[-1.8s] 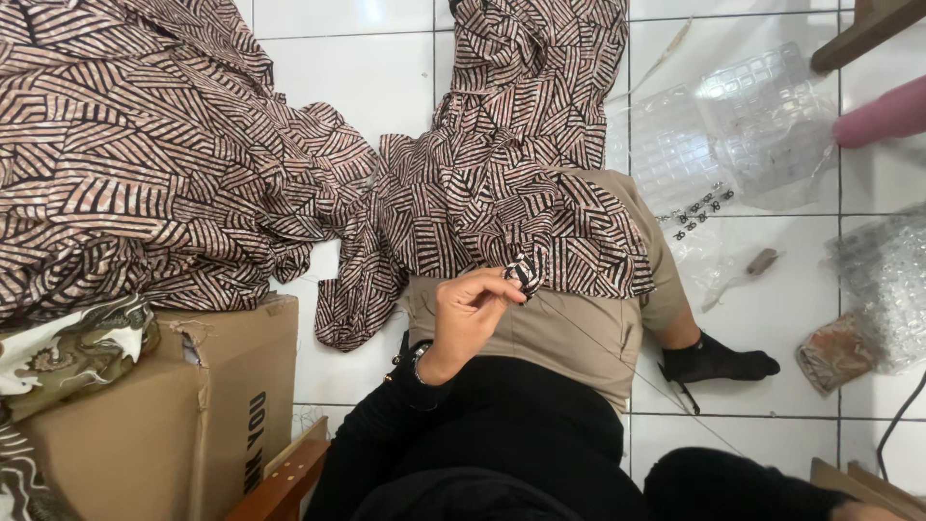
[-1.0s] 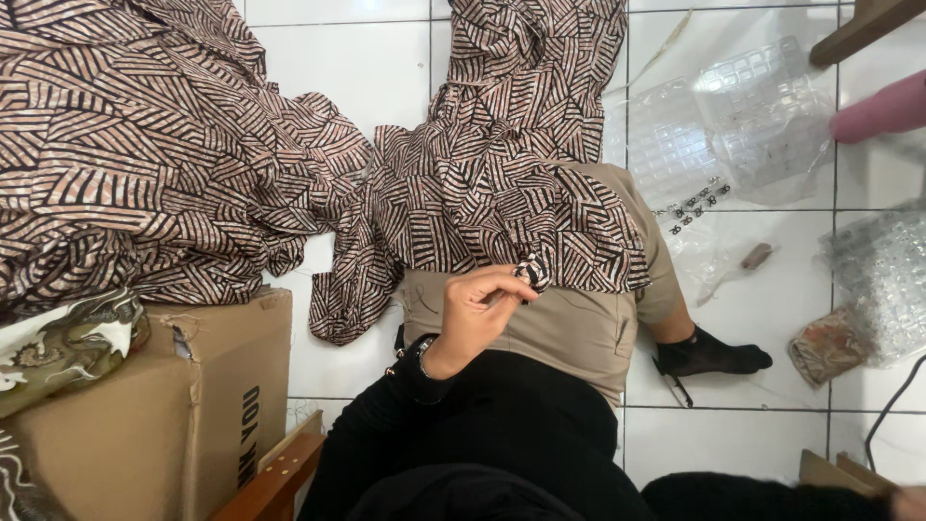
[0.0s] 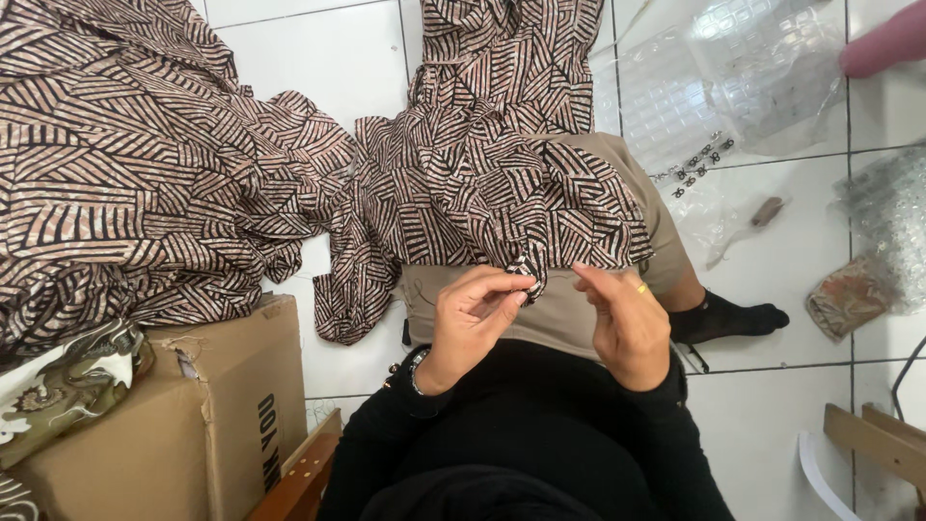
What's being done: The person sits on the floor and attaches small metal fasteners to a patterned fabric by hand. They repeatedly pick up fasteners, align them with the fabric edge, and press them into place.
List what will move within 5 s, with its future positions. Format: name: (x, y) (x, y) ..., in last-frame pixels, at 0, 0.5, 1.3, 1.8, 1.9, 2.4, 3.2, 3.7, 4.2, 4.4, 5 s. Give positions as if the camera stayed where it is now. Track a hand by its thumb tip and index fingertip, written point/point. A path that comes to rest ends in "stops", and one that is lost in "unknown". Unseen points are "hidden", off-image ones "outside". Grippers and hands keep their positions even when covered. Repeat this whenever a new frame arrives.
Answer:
brown striped patterned garment: (489, 203) (482, 201) (480, 205) (483, 209) (485, 211) (488, 211) (502, 205) (487, 209) (498, 233) (492, 233) (512, 229)
black thread snips: (693, 357) (693, 357) (693, 357) (693, 357) (693, 357) (693, 357) (693, 357) (693, 357) (693, 357) (693, 357) (754, 372)
small metal fastener: (530, 275) (530, 279) hidden hidden hidden (499, 258) (509, 265) (505, 258) hidden hidden hidden
sewing needle with thread: (536, 289) (541, 286) (536, 288) (516, 291) (516, 290) (585, 288) (544, 291) (649, 338) (724, 372) (748, 383) hidden
left hand: (522, 295)/(529, 278) (520, 300)/(529, 280) (521, 300)/(529, 281) (511, 287)/(517, 266) (509, 286)/(515, 265) (493, 273)/(493, 250) (504, 279)/(502, 257) (500, 272)/(498, 248) (496, 296)/(507, 279) (504, 308)/(506, 297) (515, 306)/(512, 303)
right hand: (592, 283)/(590, 267) (567, 289)/(551, 281) (556, 285)/(543, 284) (526, 301)/(517, 297) (527, 299)/(518, 295) (593, 297)/(586, 292) (551, 295)/(551, 291) unknown

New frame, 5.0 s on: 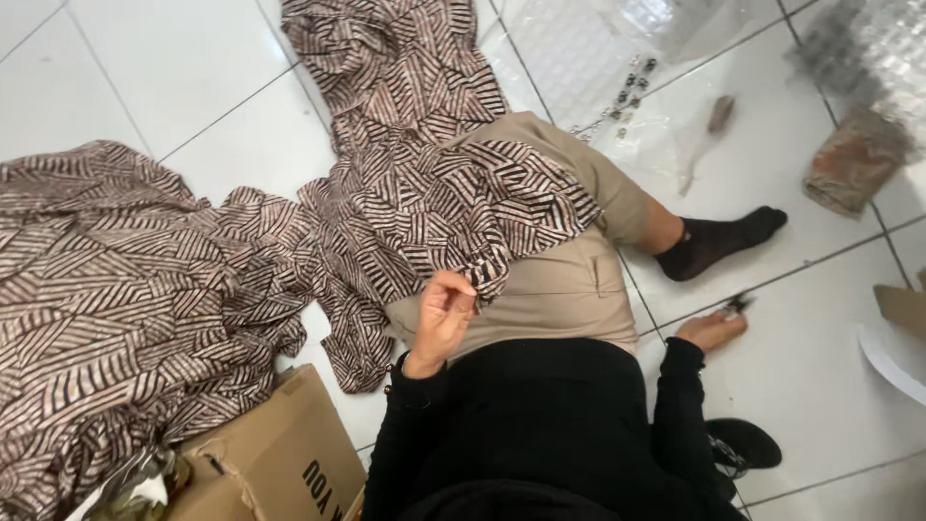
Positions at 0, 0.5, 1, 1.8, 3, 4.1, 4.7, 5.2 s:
brown striped patterned garment: (449, 217) (444, 208) (446, 206) (428, 219) (388, 215) (373, 263) (482, 274) hidden
black thread snips: (735, 305) (507, 298) (501, 296) (597, 235) hidden hidden hidden hidden
left hand: (469, 293)/(466, 291) (464, 298)/(460, 299) (461, 297)/(459, 296) (478, 265)/(473, 219) (432, 246)/(439, 241) (401, 280)/(388, 230) (444, 294)/(453, 238) unknown
right hand: (735, 300)/(756, 296) (523, 292)/(502, 281) (510, 291)/(487, 279) (563, 250)/(569, 252) (483, 235)/(482, 249) (388, 346)/(349, 269) (486, 235)/(470, 200) (520, 167)/(529, 122)

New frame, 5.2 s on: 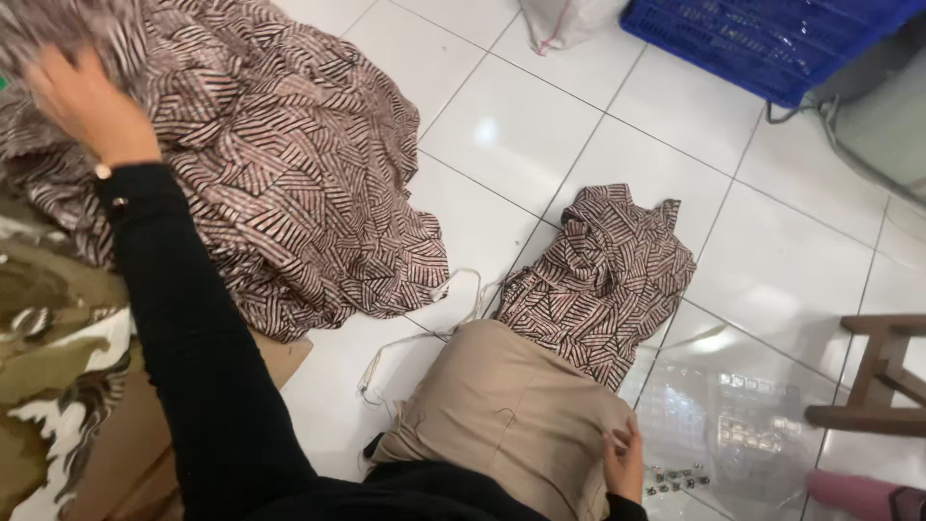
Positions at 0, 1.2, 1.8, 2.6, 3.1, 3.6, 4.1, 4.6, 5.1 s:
brown striped patterned garment: (600, 282) (615, 238) (574, 299) (475, 339) (528, 333) (538, 337) (529, 345) (515, 346) (494, 374)
right hand: (605, 423)/(634, 404) (597, 375)/(616, 371) (485, 430)/(485, 369) (510, 455)/(498, 422) (502, 433)/(508, 423) (604, 422)/(612, 418) (541, 470)/(535, 467) (574, 361)/(581, 354) outside

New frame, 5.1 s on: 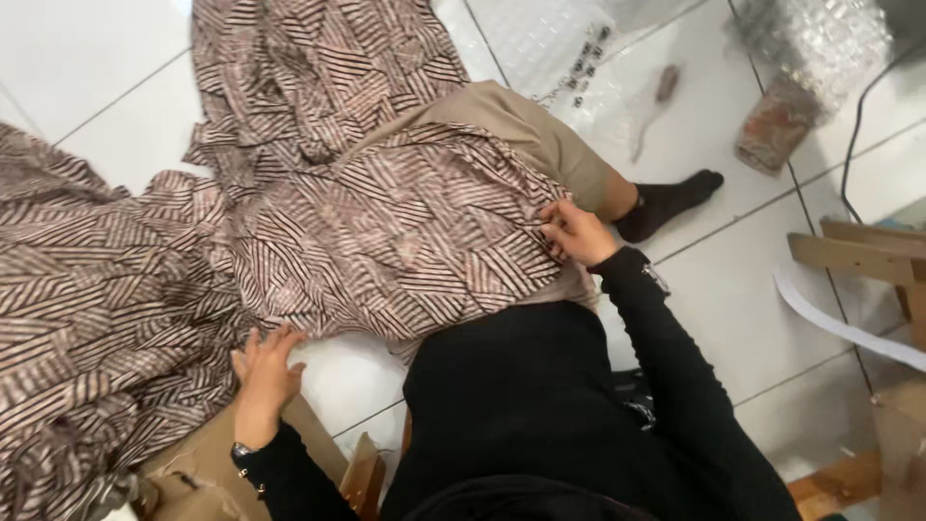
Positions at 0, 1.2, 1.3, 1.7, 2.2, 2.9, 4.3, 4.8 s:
brown striped patterned garment: (376, 217) (367, 154) stops
sewing needle with thread: hidden (630, 262) (590, 268) (524, 245) (604, 263) (578, 225) (450, 261) (454, 268)
left hand: (300, 355)/(303, 328) (513, 268)/(522, 259) (546, 278)/(551, 250) (519, 258)/(522, 235) (259, 289)/(261, 282) (392, 248)/(394, 234) (452, 283)/(442, 266) (437, 274)/(430, 265)
right hand: (548, 221)/(549, 206) (621, 268)/(620, 270) (600, 273)/(597, 275) (523, 255)/(530, 245) (606, 251)/(604, 253) (601, 188)/(600, 185) (467, 264)/(461, 252) (476, 273)/(471, 268)

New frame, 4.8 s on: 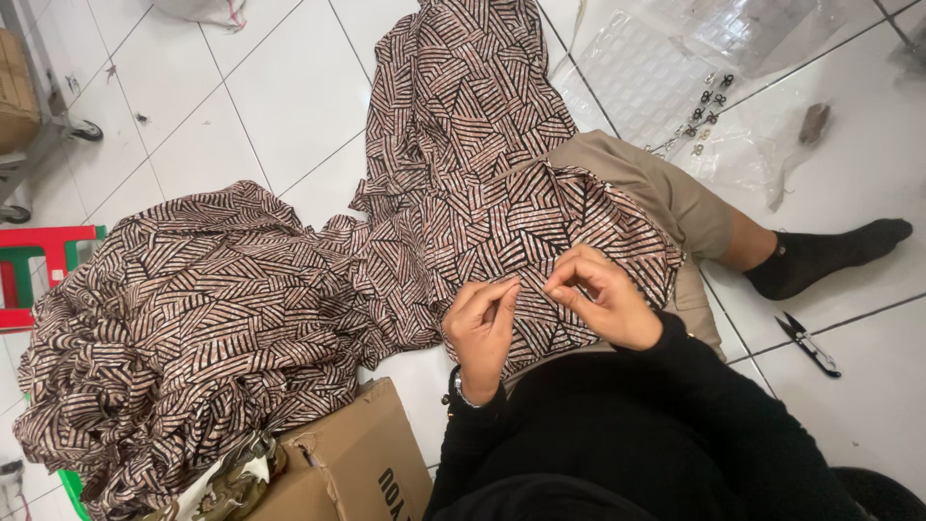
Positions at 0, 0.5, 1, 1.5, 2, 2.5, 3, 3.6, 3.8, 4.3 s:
sewing needle with thread: (532, 284) (525, 284) (554, 285) (555, 288) (553, 285) (559, 279) (557, 286) (557, 287) (557, 285) (553, 294)
left hand: (516, 286)/(510, 276) (524, 290)/(519, 281) (540, 304)/(538, 292) (540, 298)/(539, 287) (543, 295)/(544, 284) (551, 296)/(548, 281) (546, 291)/(545, 285) (553, 302)/(558, 292) (542, 290)/(542, 275) (552, 291)/(545, 293)
right hand: (553, 292)/(549, 287) (540, 292)/(533, 282) (567, 286)/(560, 274) (575, 300)/(565, 288) (574, 299)/(566, 287) (572, 285)/(563, 279) (572, 293)/(568, 284) (568, 290)/(560, 287) (566, 291)/(560, 290) (557, 300)/(556, 296)

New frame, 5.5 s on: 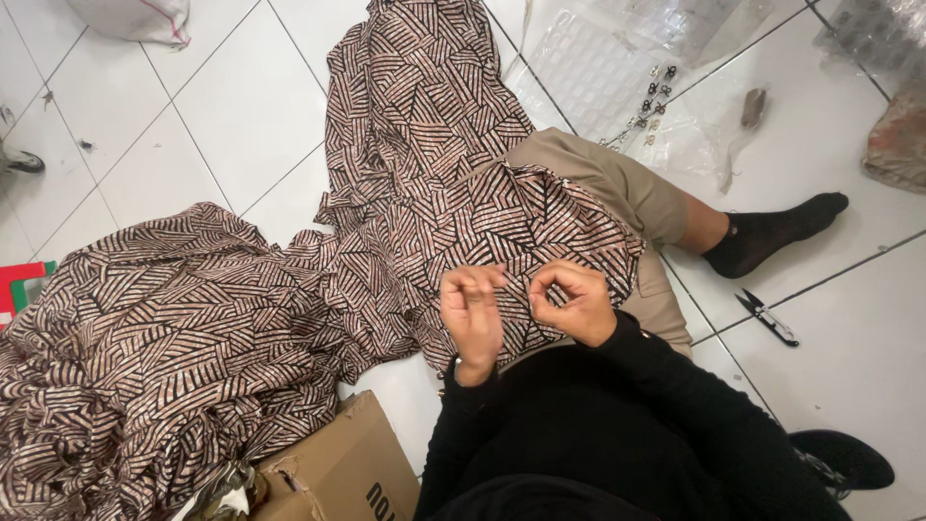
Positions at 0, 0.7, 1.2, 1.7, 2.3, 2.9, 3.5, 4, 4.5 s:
brown striped patterned garment: (449, 195) (449, 195) (449, 195) (449, 195) (442, 202) (391, 215) (401, 225) (420, 215) (419, 213)
small metal fastener: (650, 140) (650, 140) (650, 140) (654, 94) (629, 126) (547, 230) (558, 247) (570, 246) (563, 256)
left hand: (471, 281)/(471, 283) (483, 295)/(478, 295) (519, 272)/(512, 262) (523, 238)/(513, 236) (537, 226)/(544, 243) (539, 246)/(539, 245) (522, 260)/(500, 251) (544, 259)/(548, 268) (532, 260)/(531, 251)
right hand: (535, 299)/(537, 291) (578, 282)/(573, 249) (651, 106)/(648, 99) (626, 87)/(634, 78) (615, 127)/(622, 120) (539, 232)/(526, 229) (559, 245)/(562, 239) (563, 242)/(564, 236) (561, 251)/(570, 250)

